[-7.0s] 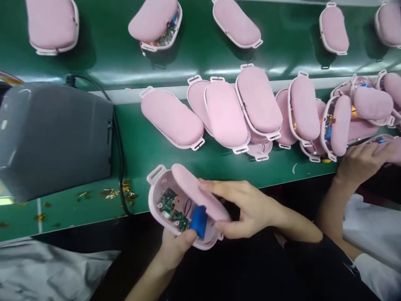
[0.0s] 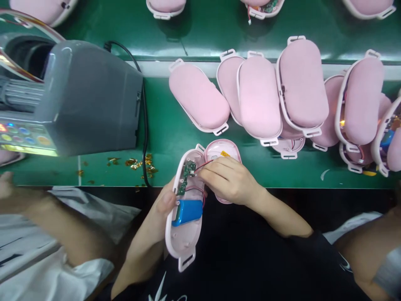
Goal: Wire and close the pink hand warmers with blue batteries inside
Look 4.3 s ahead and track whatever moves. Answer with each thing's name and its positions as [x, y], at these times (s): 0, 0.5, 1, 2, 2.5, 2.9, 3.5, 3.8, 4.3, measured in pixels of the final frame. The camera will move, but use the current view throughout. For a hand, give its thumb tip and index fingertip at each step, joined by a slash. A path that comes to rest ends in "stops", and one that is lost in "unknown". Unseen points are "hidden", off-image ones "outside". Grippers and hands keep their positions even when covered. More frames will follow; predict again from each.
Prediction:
pink hand warmer shell with blue battery: hidden hidden [173, 212] [166, 213] [162, 209] [171, 207] [197, 202] [196, 199] [205, 199]
pink padded hand warmer cover: [224, 167] [224, 167] [224, 167] [224, 167] [224, 167] [224, 167] [222, 171] [212, 175] [218, 174]
right hand: [203, 175]/[197, 175] [203, 175]/[197, 175] [201, 172]/[196, 176] [195, 176]/[193, 181] [195, 176]/[187, 180] [193, 175]/[183, 181] [227, 175]/[233, 150] [228, 186]/[229, 168] [217, 192]/[198, 182]

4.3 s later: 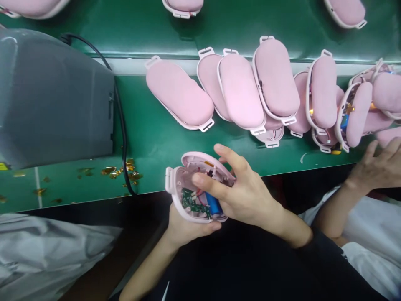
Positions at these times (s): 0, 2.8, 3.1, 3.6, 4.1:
pink hand warmer shell with blue battery: [198, 197] [191, 199] [227, 175] [221, 184] [218, 175]
pink padded hand warmer cover: [209, 168] [191, 203] [225, 176] [219, 181] [216, 170]
right hand: [210, 187]/[189, 177] [231, 190]/[224, 170] [235, 179]/[234, 168] [237, 186]/[236, 173] [227, 184]/[227, 161]

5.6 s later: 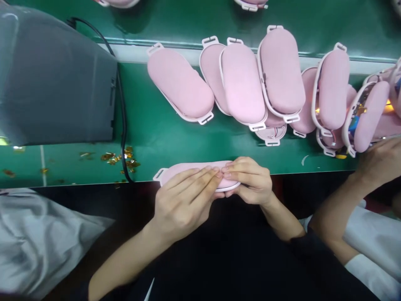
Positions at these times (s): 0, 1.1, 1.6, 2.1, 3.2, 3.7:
pink hand warmer shell with blue battery: [197, 181] [219, 189] [228, 209] [224, 176] [212, 172] [211, 170]
pink padded hand warmer cover: [197, 174] [219, 185] [229, 200] [224, 169] [213, 166] [211, 164]
left hand: [216, 185]/[221, 178] [230, 209]/[229, 193] [214, 209]/[219, 203] [210, 178]/[221, 170] [211, 180]/[218, 168] [205, 175]/[209, 169]
right hand: [222, 192]/[220, 178] [219, 187]/[221, 190] [252, 220]/[254, 206] [229, 178]/[231, 168] [236, 186]/[234, 175] [226, 179]/[222, 171]

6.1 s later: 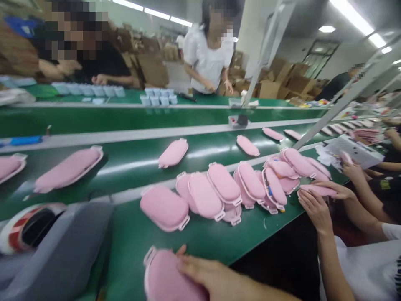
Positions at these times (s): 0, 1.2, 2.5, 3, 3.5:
pink hand warmer shell with blue battery: [172, 283] [169, 298] outside outside outside
pink padded hand warmer cover: [175, 277] [190, 250] stops
left hand: [186, 263]/[183, 238] [165, 300]/[168, 270] outside/[151, 272] outside/[143, 285] outside/[155, 272]
right hand: [194, 279]/[186, 243] [200, 298]/[196, 289] [187, 290]/[189, 297] outside [190, 252]/[193, 247]

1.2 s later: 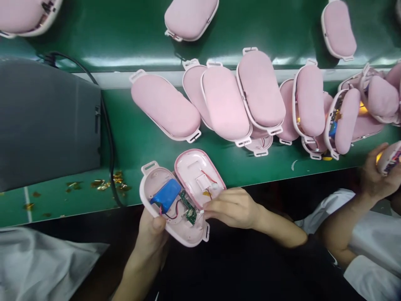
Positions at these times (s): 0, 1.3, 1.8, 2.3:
pink hand warmer shell with blue battery: [174, 206] [154, 214] [145, 222] [158, 212]
pink padded hand warmer cover: [199, 177] [199, 177] [199, 177] [197, 169]
left hand: [164, 213]/[176, 179] [161, 256]/[155, 180] [152, 264]/[146, 188] [163, 254]/[159, 180]
right hand: [205, 216]/[202, 209] [192, 205]/[195, 208] [182, 210]/[189, 208] [199, 175]/[203, 170]

